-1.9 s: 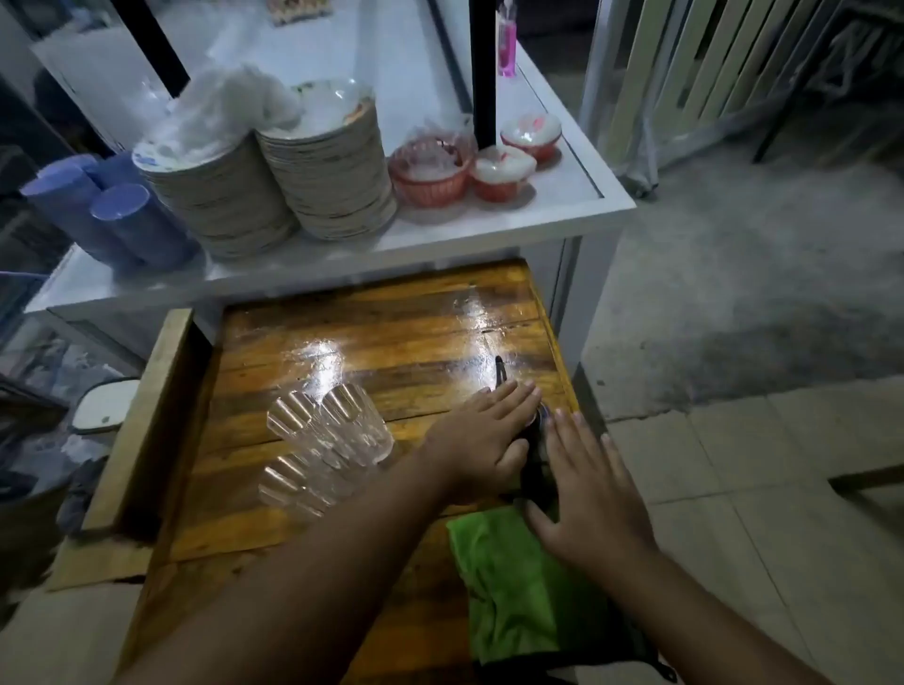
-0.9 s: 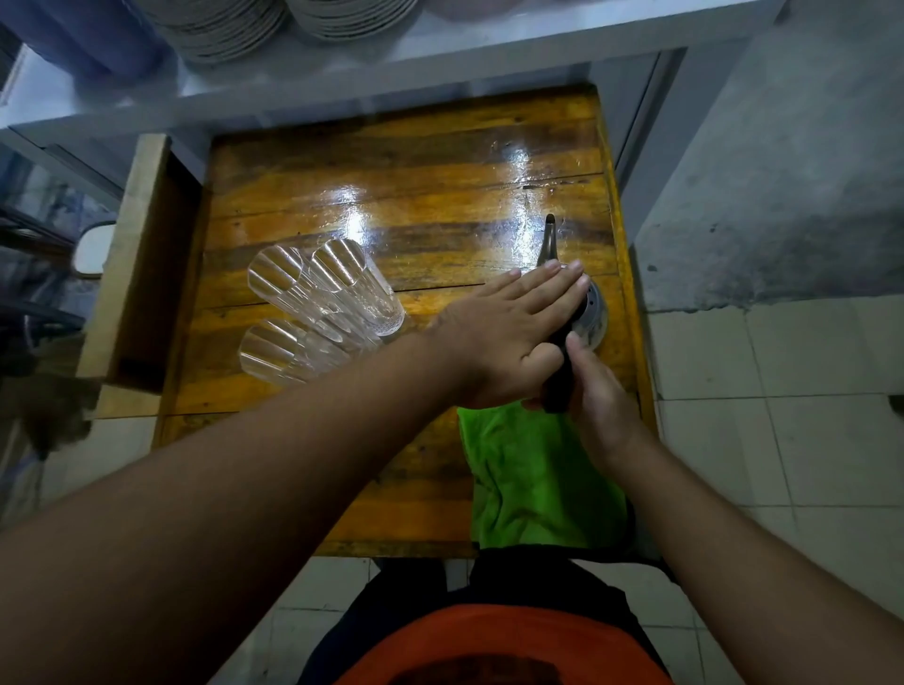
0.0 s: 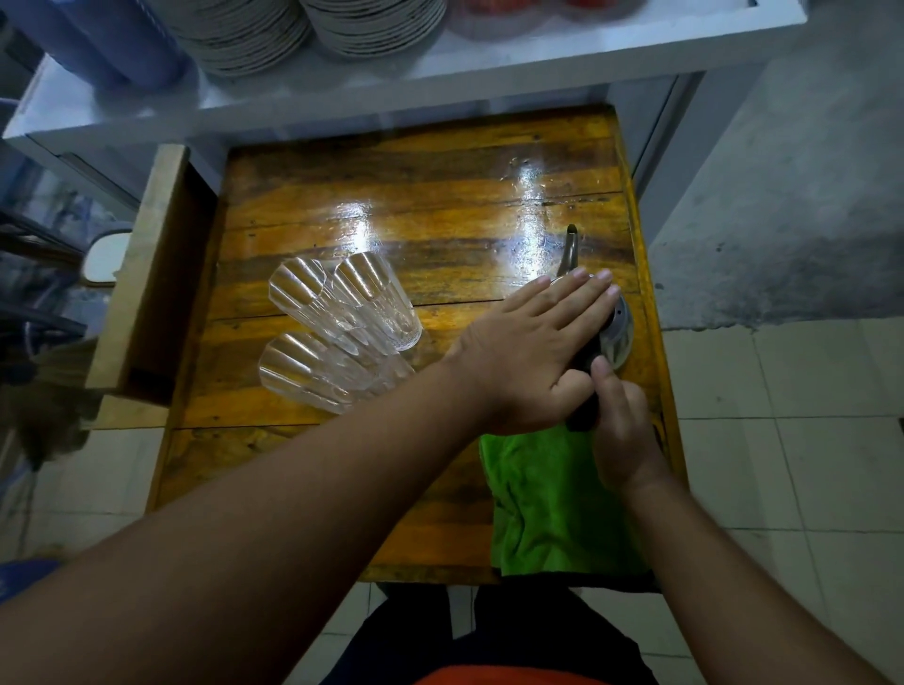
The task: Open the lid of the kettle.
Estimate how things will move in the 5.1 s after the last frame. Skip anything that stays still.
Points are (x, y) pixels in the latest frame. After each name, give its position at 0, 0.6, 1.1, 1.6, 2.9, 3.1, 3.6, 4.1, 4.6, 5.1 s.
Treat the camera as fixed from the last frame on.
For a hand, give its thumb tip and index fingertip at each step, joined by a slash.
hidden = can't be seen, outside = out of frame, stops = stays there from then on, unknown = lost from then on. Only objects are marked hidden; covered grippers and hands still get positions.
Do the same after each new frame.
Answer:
steel kettle with black handle: (593, 353) (469, 430) (217, 562) (179, 576) (152, 610) (151, 611) (126, 612) (133, 605) (136, 607) (152, 605)
left hand: (585, 365)/(609, 284) (459, 444)/(519, 280) (213, 629)/(265, 452) (169, 589)/(233, 441) (120, 555)/(220, 426) (120, 552)/(219, 425) (101, 553)/(225, 420) (103, 557)/(219, 422) (92, 570)/(217, 427) (118, 572)/(224, 434)
right hand: (593, 354)/(545, 358) (495, 451)/(430, 430) (170, 666)/(283, 606) (203, 601)/(189, 676) (181, 542)/(191, 649) (162, 540)/(193, 629) (127, 556)/(152, 642) (154, 567)/(154, 645) (150, 587)/(176, 642) (171, 580)/(183, 641)

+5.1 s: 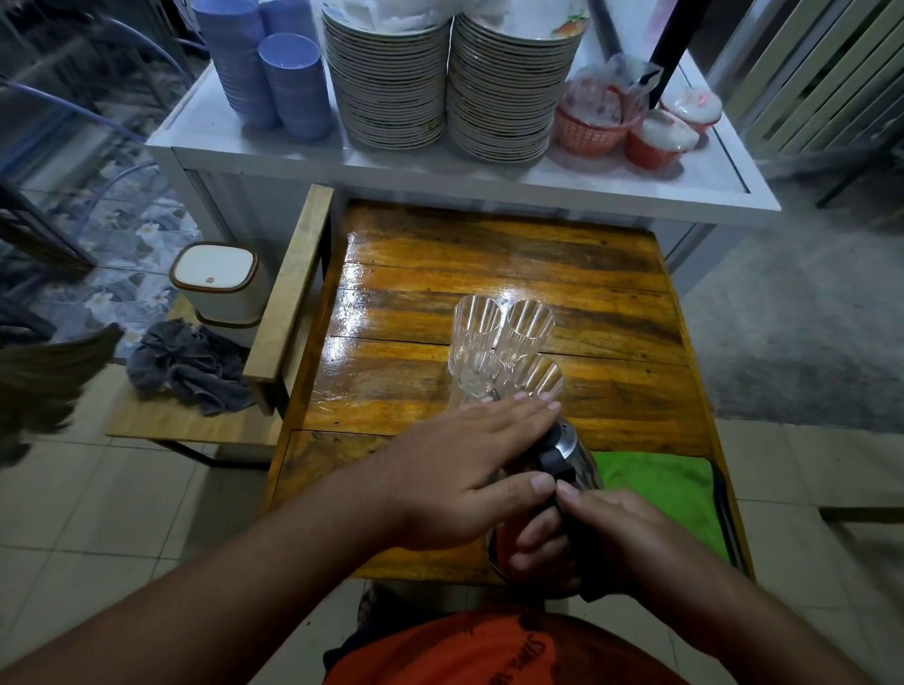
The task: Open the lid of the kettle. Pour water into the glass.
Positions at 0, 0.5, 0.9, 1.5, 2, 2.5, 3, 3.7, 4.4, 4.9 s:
steel kettle with black handle: (547, 506) (555, 498) (550, 494) (546, 448) (527, 419) (527, 419) (537, 403) (556, 387) (570, 385) (574, 397)
left hand: (547, 472)/(559, 398) (552, 497)/(563, 412) (557, 505)/(563, 410) (555, 439)/(563, 352) (530, 359)/(541, 303) (525, 343)/(540, 299) (524, 260)/(546, 286) (529, 227)/(544, 271) (540, 224)/(556, 272) (562, 223)/(572, 276)
right hand: (555, 490)/(526, 551) (574, 478)/(531, 561) (571, 487)/(527, 550) (565, 425)/(530, 518) (550, 345)/(513, 436) (542, 328)/(511, 423) (544, 302)/(523, 402) (548, 272)/(545, 367) (569, 282)/(563, 378) (592, 315)/(576, 417)

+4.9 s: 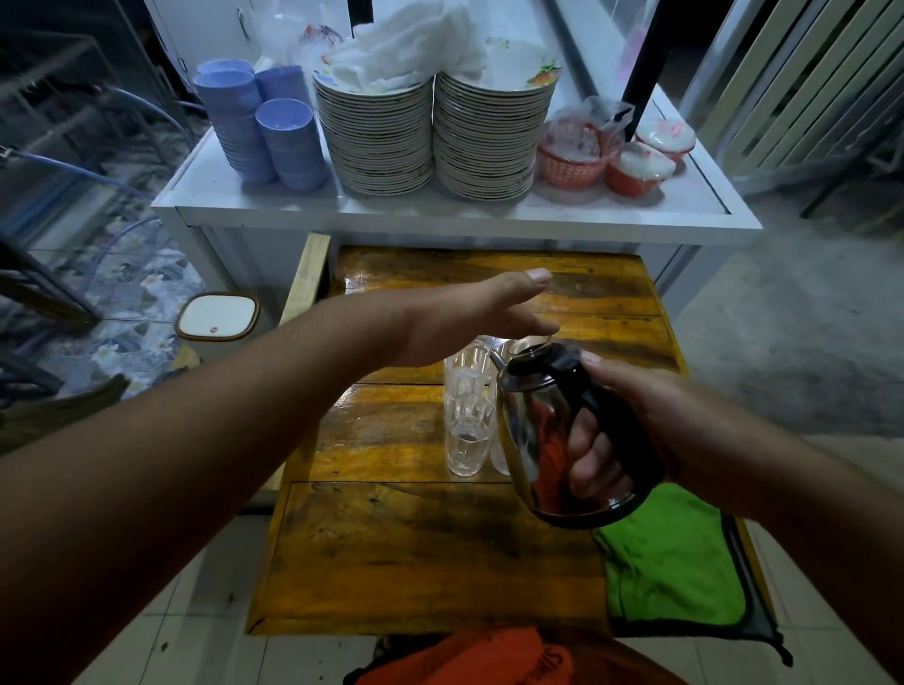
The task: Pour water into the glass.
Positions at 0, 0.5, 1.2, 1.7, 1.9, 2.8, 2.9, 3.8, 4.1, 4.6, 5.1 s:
steel kettle with black handle: (568, 435) (571, 437) (560, 426) (581, 430) (614, 471) (646, 509) (649, 508) (658, 506) (663, 508) (673, 502) (674, 504)
left hand: (542, 272)/(559, 316) (557, 265)/(571, 329) (560, 254)/(569, 321) (597, 253)/(602, 317) (630, 297)/(624, 364) (598, 335)/(609, 402) (595, 336)/(607, 400) (596, 331)/(604, 392) stops
right hand: (579, 355)/(572, 455) (596, 365)/(573, 442) (606, 367)/(559, 438) (647, 382)/(607, 480) (659, 423)/(638, 526) (649, 419)/(651, 533) (649, 409)/(652, 527) (654, 388)/(657, 513) (658, 380)/(663, 513) (669, 364)/(662, 504) (670, 374)/(667, 506)

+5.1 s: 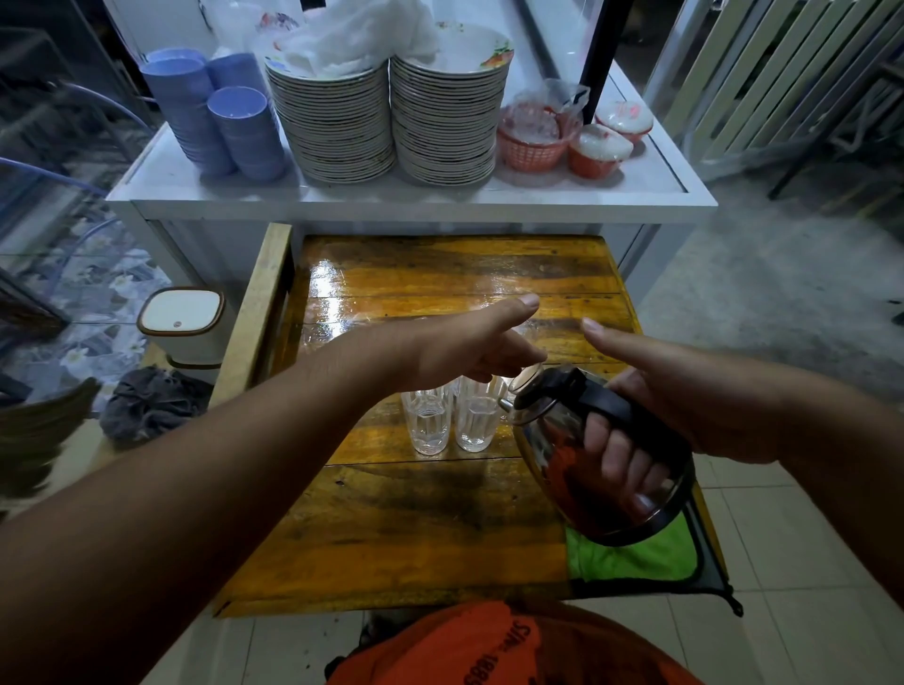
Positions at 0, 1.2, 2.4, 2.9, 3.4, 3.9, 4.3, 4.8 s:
steel kettle with black handle: (599, 455) (594, 453) (581, 376) (577, 362) (569, 351) (565, 343) (561, 334) (558, 330)
left hand: (529, 298)/(545, 355) (572, 289)/(571, 362) (542, 229)/(540, 287) (539, 230)/(531, 283) (513, 233)/(520, 278) (499, 229)/(505, 269) (482, 230)/(504, 275) (471, 230)/(497, 274)
right hand: (584, 328)/(590, 456) (618, 396)/(629, 488) (576, 289)/(587, 363) (544, 272)/(572, 330) (526, 263)/(557, 311) (513, 258)/(549, 300) (507, 256)/(540, 295) (501, 256)/(534, 290)

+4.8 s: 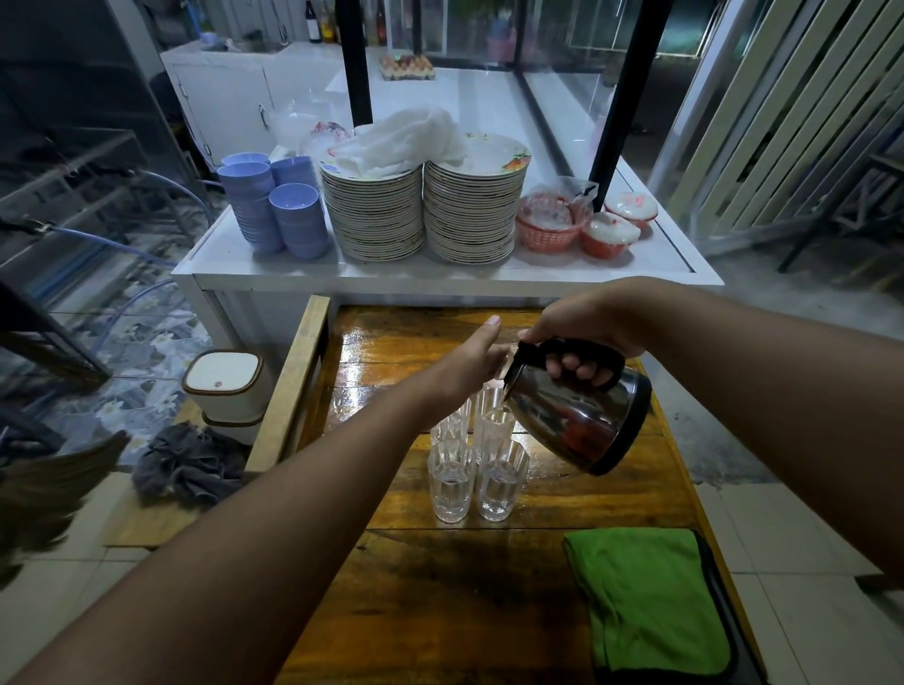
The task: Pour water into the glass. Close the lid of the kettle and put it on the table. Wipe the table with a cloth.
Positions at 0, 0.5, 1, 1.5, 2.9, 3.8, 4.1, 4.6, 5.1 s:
steel kettle with black handle: (576, 405) (578, 401) (579, 398) (585, 401) (642, 467) stops
green cloth with dark edge: (653, 602) (653, 602) (653, 602) (653, 602) (653, 602) (652, 597) (655, 605) (644, 618) (635, 622)
left hand: (498, 317)/(519, 352) (494, 317)/(522, 352) (490, 313)/(516, 351) (502, 317)/(524, 353) (695, 447)/(679, 410) (572, 569)/(552, 520) (557, 590)/(540, 536) (555, 589)/(538, 535) (545, 582)/(537, 536)
right hand: (523, 338)/(554, 371) (519, 336)/(551, 368) (519, 335)/(552, 368) (534, 338)/(573, 372) (683, 452)/(656, 461) (632, 591)/(627, 555) (594, 611)/(596, 552) (590, 628)/(585, 569) (577, 619)/(573, 563)

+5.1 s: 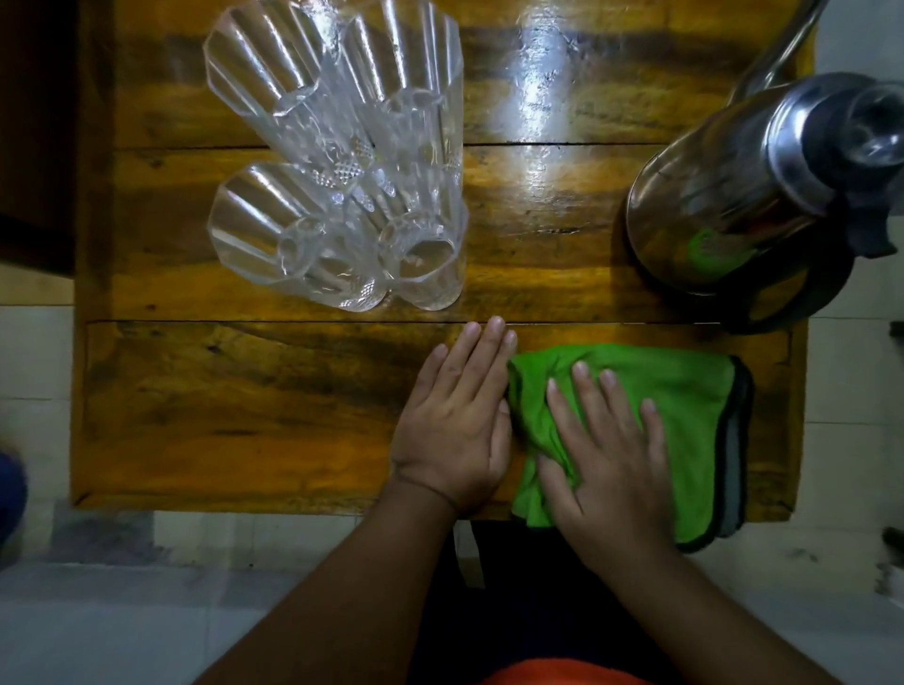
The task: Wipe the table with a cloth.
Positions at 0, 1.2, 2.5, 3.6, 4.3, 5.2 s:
green cloth with dark edge: (627, 441) (591, 387) (457, 452) (353, 446) (356, 402) (444, 408)
left hand: (501, 400)/(501, 333) (408, 404)/(395, 336) (306, 417)/(268, 347) (190, 401)/(155, 338) (199, 400)/(156, 340) (225, 401)/(178, 336)
right hand: (542, 444)/(552, 371) (497, 379)/(523, 302) (360, 484)/(368, 408) (244, 474)/(250, 398) (239, 409)/(258, 333) (345, 419)/(360, 342)

